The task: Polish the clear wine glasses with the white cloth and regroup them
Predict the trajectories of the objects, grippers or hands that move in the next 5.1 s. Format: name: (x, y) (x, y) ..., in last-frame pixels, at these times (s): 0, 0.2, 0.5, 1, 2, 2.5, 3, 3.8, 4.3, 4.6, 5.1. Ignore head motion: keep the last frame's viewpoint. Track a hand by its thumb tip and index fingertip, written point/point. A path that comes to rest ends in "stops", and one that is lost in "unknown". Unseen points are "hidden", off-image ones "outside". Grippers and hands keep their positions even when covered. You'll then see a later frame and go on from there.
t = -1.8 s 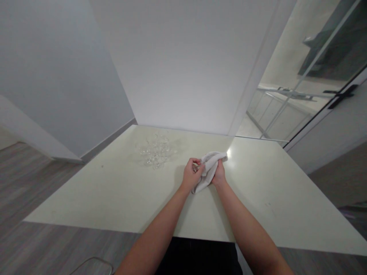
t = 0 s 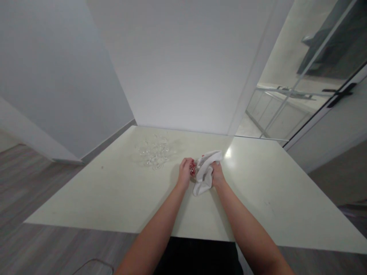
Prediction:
white cloth: (205, 172) (207, 172) (205, 171) (204, 172) (203, 176) (203, 177) (202, 179) (201, 180) (201, 180) (202, 181) (206, 168)
clear wine glass: (200, 167) (202, 167) (199, 167) (198, 166) (195, 164) (195, 163) (195, 164) (194, 165) (194, 164) (195, 164) (207, 159)
left hand: (192, 159)/(194, 162) (205, 168)/(202, 167) (194, 160)/(197, 167) (195, 163)/(194, 167) (181, 156)/(186, 162) (183, 157)/(187, 163) (185, 158)/(188, 164) (182, 158)/(185, 164) (183, 158)/(185, 165) (183, 157)/(185, 165) (204, 165)/(204, 167)
right hand: (209, 160)/(206, 157) (213, 158)/(208, 157) (207, 162)/(206, 157) (214, 155)/(208, 157) (205, 161)/(201, 163) (205, 163)/(200, 162) (203, 162)/(198, 164) (202, 162)/(199, 167) (202, 161)/(200, 166) (203, 162)/(202, 163) (205, 160)/(204, 159)

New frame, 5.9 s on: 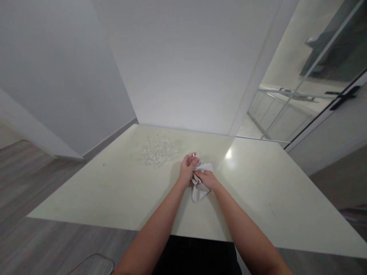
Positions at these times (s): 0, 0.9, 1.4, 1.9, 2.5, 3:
white cloth: (200, 184) (201, 183) (201, 183) (198, 182) (201, 180) (200, 176)
right hand: (194, 172)/(194, 174) (199, 166)/(196, 168) (199, 166)/(197, 166) (202, 161)/(199, 163) (202, 164)/(202, 162) (203, 163)/(202, 160)

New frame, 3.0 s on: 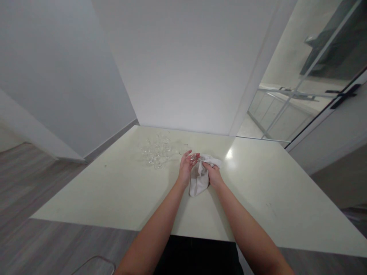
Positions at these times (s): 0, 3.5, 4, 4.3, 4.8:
white cloth: (200, 176) hidden hidden hidden (211, 174)
clear wine glass: (192, 158) (243, 155) stops
clear wine glass: hidden (158, 153) (159, 154) (195, 169) (205, 170)
left hand: (189, 156)/(191, 152) (168, 151)/(148, 148) (168, 152)/(150, 149) (195, 162)/(190, 152) (206, 168)/(205, 156)

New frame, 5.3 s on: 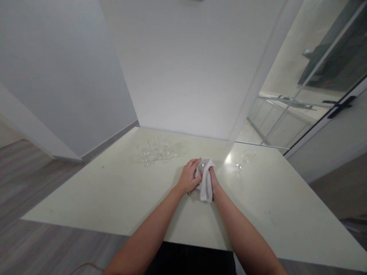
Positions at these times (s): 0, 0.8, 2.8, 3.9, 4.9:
left hand: (203, 174)/(202, 160) (202, 172)/(200, 161) (205, 172)/(204, 176) (207, 175)/(204, 182) (203, 178)/(199, 164)
right hand: (208, 165)/(198, 168) (210, 163)/(202, 164) (210, 165)/(209, 165) unknown

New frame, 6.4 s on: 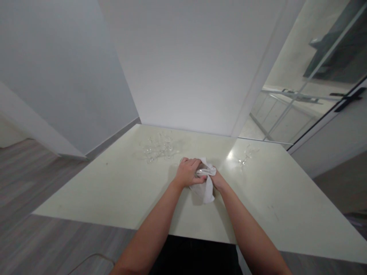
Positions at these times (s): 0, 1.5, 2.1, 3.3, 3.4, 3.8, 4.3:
white cloth: (205, 184) (205, 175) (203, 179) (202, 187) (198, 182) (202, 170) (201, 176)
clear wine glass: (201, 171) (198, 164) (196, 164) (196, 162) (194, 161) (190, 157) (194, 161)
left hand: (206, 178)/(201, 167) (197, 165)/(201, 159) (198, 161)/(197, 154) (196, 157)/(198, 155) (197, 157)/(195, 153) (193, 156)/(186, 149) (201, 163)/(192, 151)
right hand: (201, 173)/(199, 171) (196, 173)/(195, 169) (197, 173)/(196, 174) (200, 168)/(196, 169) (200, 167)/(197, 167) (209, 161)/(207, 158) (203, 164)/(201, 162)

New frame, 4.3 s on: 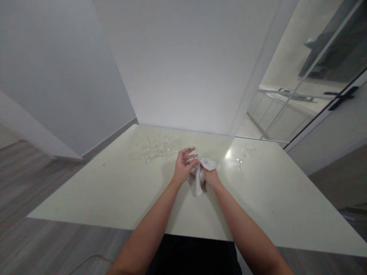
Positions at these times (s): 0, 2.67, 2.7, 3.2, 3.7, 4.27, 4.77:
clear wine glass: (192, 160) (232, 157) stops
clear wine glass: (146, 152) (146, 152) (146, 152) (146, 152) (145, 152) (148, 152) (201, 165)
left hand: (198, 162)/(190, 150) (236, 156)/(231, 144) (234, 157)/(229, 145) (159, 150)/(137, 145) (155, 150)/(135, 149) (153, 152)/(139, 147) (205, 172)/(204, 157)

